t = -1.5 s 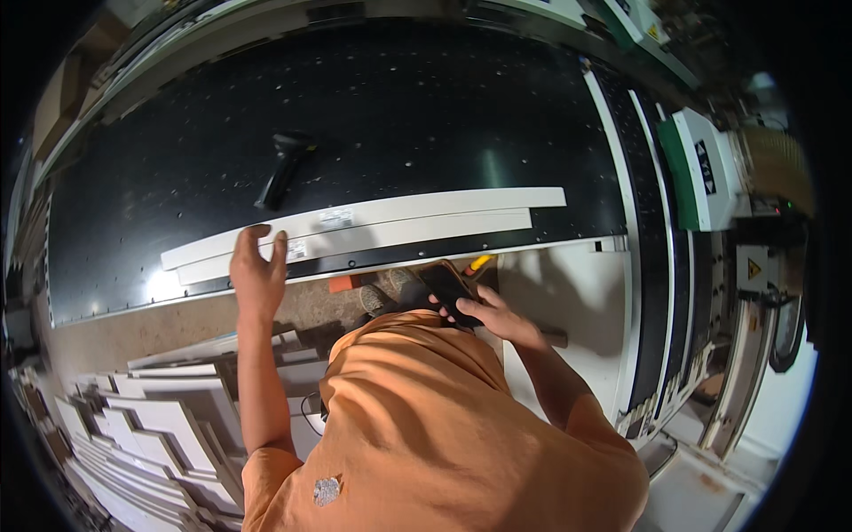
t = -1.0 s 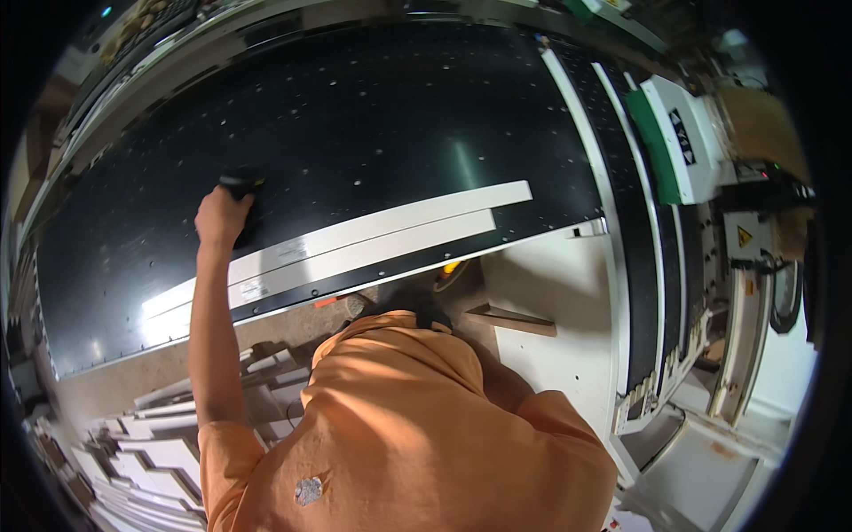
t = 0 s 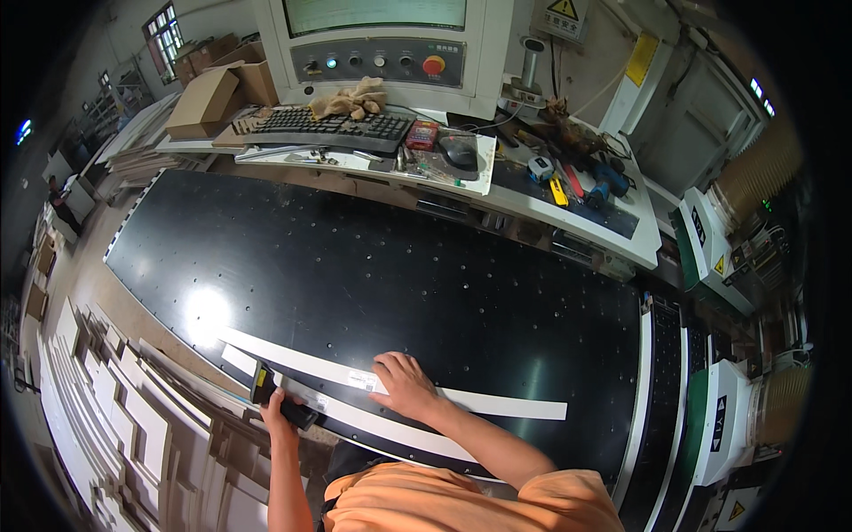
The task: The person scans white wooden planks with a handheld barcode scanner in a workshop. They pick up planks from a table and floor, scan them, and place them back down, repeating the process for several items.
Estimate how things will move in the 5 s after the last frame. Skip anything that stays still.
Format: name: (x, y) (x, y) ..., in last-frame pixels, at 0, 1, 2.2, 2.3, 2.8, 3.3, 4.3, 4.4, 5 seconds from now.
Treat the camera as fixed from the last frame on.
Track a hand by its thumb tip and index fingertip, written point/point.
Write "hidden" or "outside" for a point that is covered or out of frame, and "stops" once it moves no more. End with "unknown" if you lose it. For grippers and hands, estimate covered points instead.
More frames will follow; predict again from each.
black handheld barcode scanner: (276, 395) (260, 405) (265, 393) (267, 392) (268, 392) (269, 392) (265, 386) (262, 388) (248, 388)
white labelled plank: (373, 383) (358, 369) (491, 324) (498, 334) (498, 338) (476, 324) (529, 310) (523, 306) (558, 243)
left hand: (279, 389)/(281, 389) (274, 412)/(275, 408) (265, 392)/(270, 394) (268, 393)/(271, 393) (273, 395)/(274, 391) (274, 391)/(278, 394) (265, 381)/(270, 389) (259, 383)/(268, 388) (241, 385)/(245, 378)
right hand: (373, 393)/(376, 367) (379, 383)/(380, 361) (522, 340)/(523, 320) (530, 347)/(528, 328) (537, 353)/(536, 333) (500, 357)/(511, 348) (544, 311)/(533, 318) (536, 325)/(538, 335) (557, 258)/(559, 249)

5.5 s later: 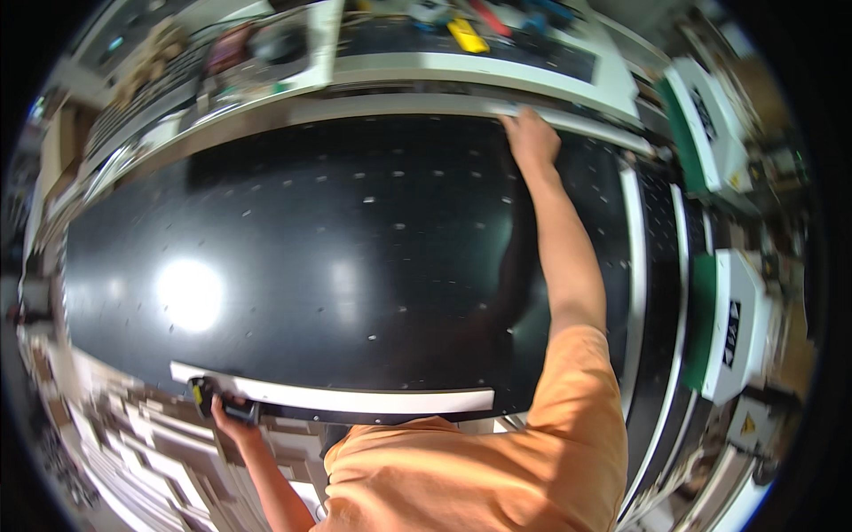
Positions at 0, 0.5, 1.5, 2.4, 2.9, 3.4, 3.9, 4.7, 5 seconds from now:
black handheld barcode scanner: (217, 400) (227, 418) (284, 408) (279, 409) (275, 398) (278, 392) (259, 393) (264, 358) (277, 333)
white labelled plank: (499, 109) (445, 83) stops
shorter white labelled plank: (304, 396) (304, 396) (304, 396) (304, 396) (304, 396) (304, 396) (304, 396) (304, 396) (300, 364)
yellow air blow gun: hidden hidden hidden hidden (458, 385) (458, 385) (461, 375) (530, 407) (536, 459)
left hand: (211, 398)/(221, 396) (224, 412)/(230, 408) (299, 427)/(296, 425) (296, 424)/(295, 418) (290, 413)/(289, 404) (290, 409)/(291, 395) (274, 408)/(271, 392) (274, 367)/(276, 350) (289, 353)/(291, 347)
right hand: (503, 118)/(519, 120) (502, 120)/(500, 106) (391, 278)/(392, 265) (390, 290)/(392, 278) (577, 350)/(572, 346) (503, 383)/(501, 383) (465, 364)/(472, 356) (512, 391)/(516, 383) (568, 430)/(556, 417)

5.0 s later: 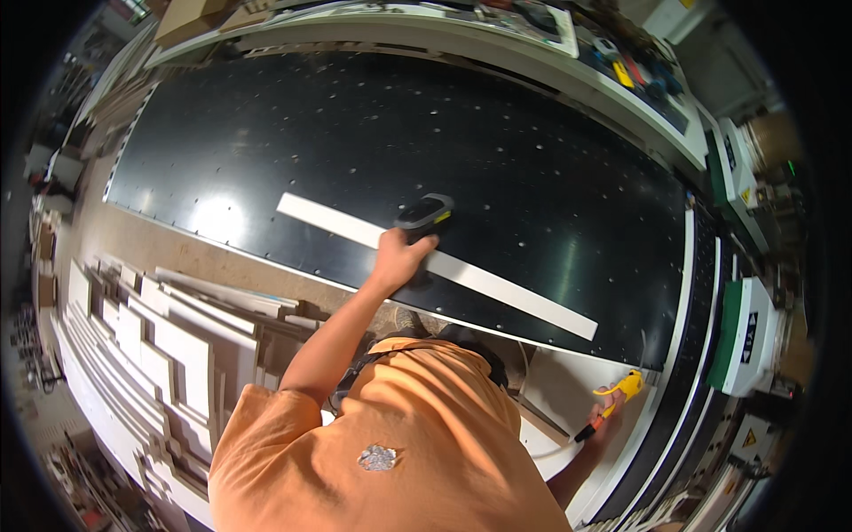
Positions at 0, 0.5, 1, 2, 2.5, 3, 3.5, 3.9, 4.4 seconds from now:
black handheld barcode scanner: (422, 221) (425, 215) (399, 187) (397, 180) (396, 176) (312, 241) (316, 254) stops
white labelled plank: (566, 101) (566, 101) (566, 101) (566, 101) (566, 101) (566, 101) (546, 99) (523, 158) (536, 194)
shorter white labelled plank: (429, 259) (430, 252) (419, 230) (542, 213) (442, 214) (431, 231) (431, 231) (431, 231) (450, 229)
yellow air blow gun: (620, 391) (540, 393) (610, 386) (539, 377) (601, 389) hidden hidden hidden hidden
left hand: (431, 241)/(425, 242) (435, 231)/(424, 237) (409, 196)/(403, 203) (469, 171)/(464, 169) (408, 183)/(405, 195) (315, 235)/(324, 241) (317, 250)/(325, 259) (323, 250)/(324, 252) (320, 246)/(326, 251)
right hand: (624, 394)/(613, 385) (560, 399)/(529, 401) (596, 386)/(578, 386) (527, 365)/(501, 378) (599, 382)/(595, 375) (635, 376)/(636, 378) (546, 121)/(556, 103) (537, 167)/(539, 147) (463, 244)/(468, 211)

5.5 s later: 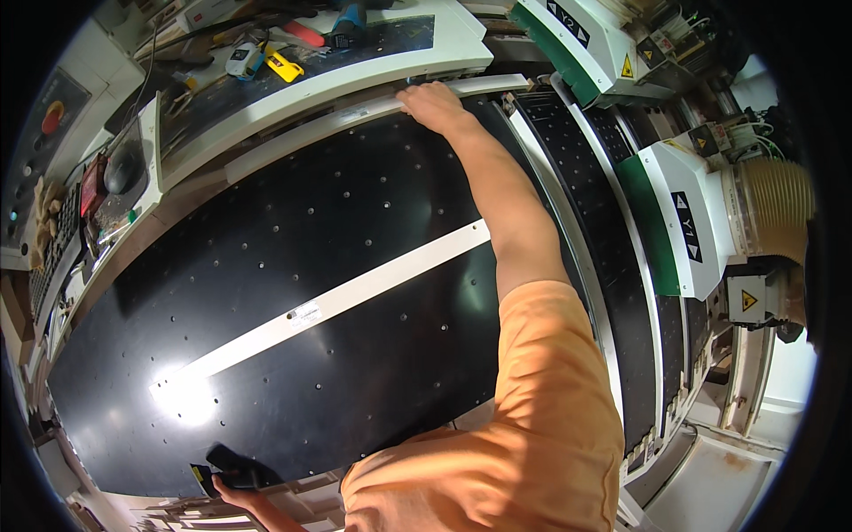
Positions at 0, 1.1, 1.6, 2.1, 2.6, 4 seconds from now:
black handheld barcode scanner: (216, 479) (220, 475) (263, 485) outside outside outside
white labelled plank: (317, 310) (317, 310) (313, 329) outside outside outside
shorter white labelled plank: (379, 106) (360, 118) (360, 118) hidden hidden hidden
left hand: (210, 478)/(227, 476) (215, 472)/(225, 468) (259, 482)/(270, 477) outside outside outside
right hand: (407, 108)/(407, 101) (377, 126)/(374, 118) (384, 322)/(366, 306) outside outside outside

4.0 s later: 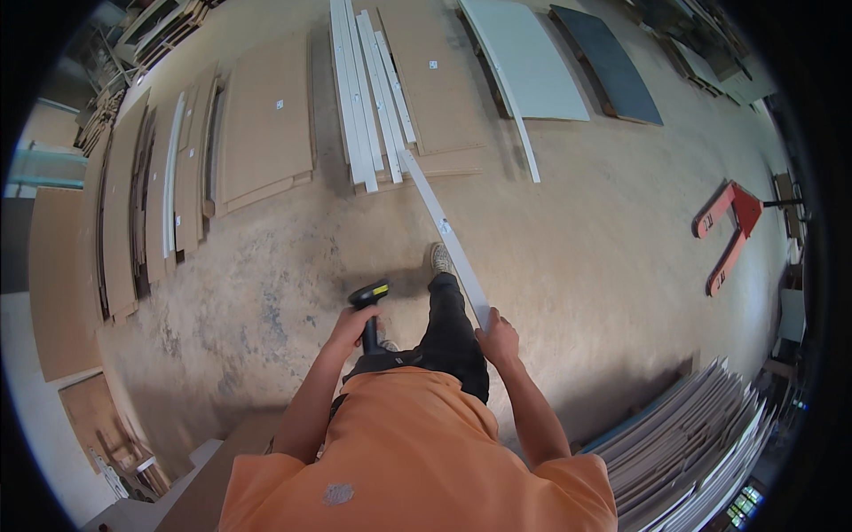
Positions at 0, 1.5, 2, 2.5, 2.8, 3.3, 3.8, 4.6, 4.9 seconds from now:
black handheld barcode scanner: (369, 302) (371, 332) (389, 336) (383, 322) (390, 317) (499, 420) outside outside outside
white labelled plank: (445, 229) (420, 162) (409, 138) (402, 123) (402, 108) stops
left hand: (378, 307)/(377, 314) (384, 335)/(383, 342) (402, 332)/(398, 341) (395, 327)/(395, 336) (395, 328)/(385, 331) (491, 436)/(483, 422) outside outside outside
right hand: (479, 329)/(493, 314) (444, 258)/(454, 244) (423, 216)/(433, 201) (423, 219)/(427, 206) (468, 292)/(475, 285) (485, 453)/(485, 452) outside outside outside

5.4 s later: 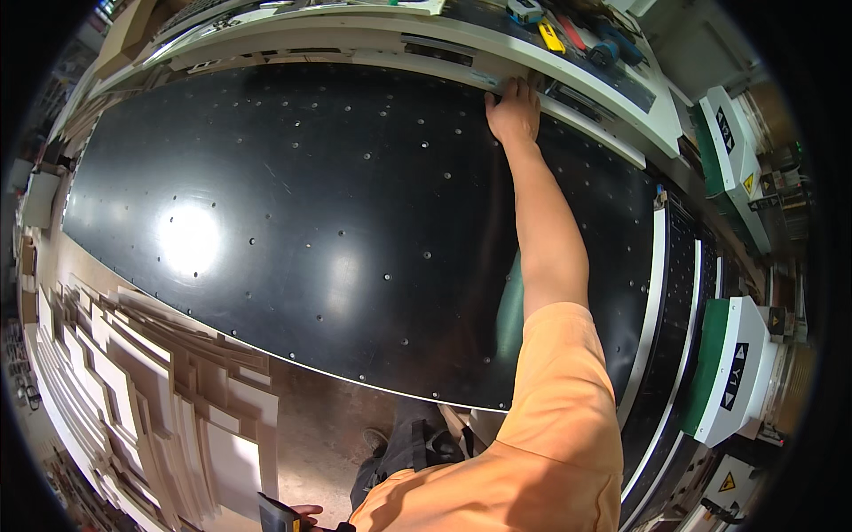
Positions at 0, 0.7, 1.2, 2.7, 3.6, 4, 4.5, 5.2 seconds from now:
black handheld barcode scanner: (284, 516) outside outside outside outside outside outside outside
shorter white labelled plank: (519, 90) (237, 521) outside outside outside outside outside outside
left hand: (317, 516)/(309, 504) outside outside outside outside outside outside outside
right hand: (493, 92)/(515, 80) (283, 478)/(277, 446) outside outside outside outside (189, 520)/(186, 517) outside

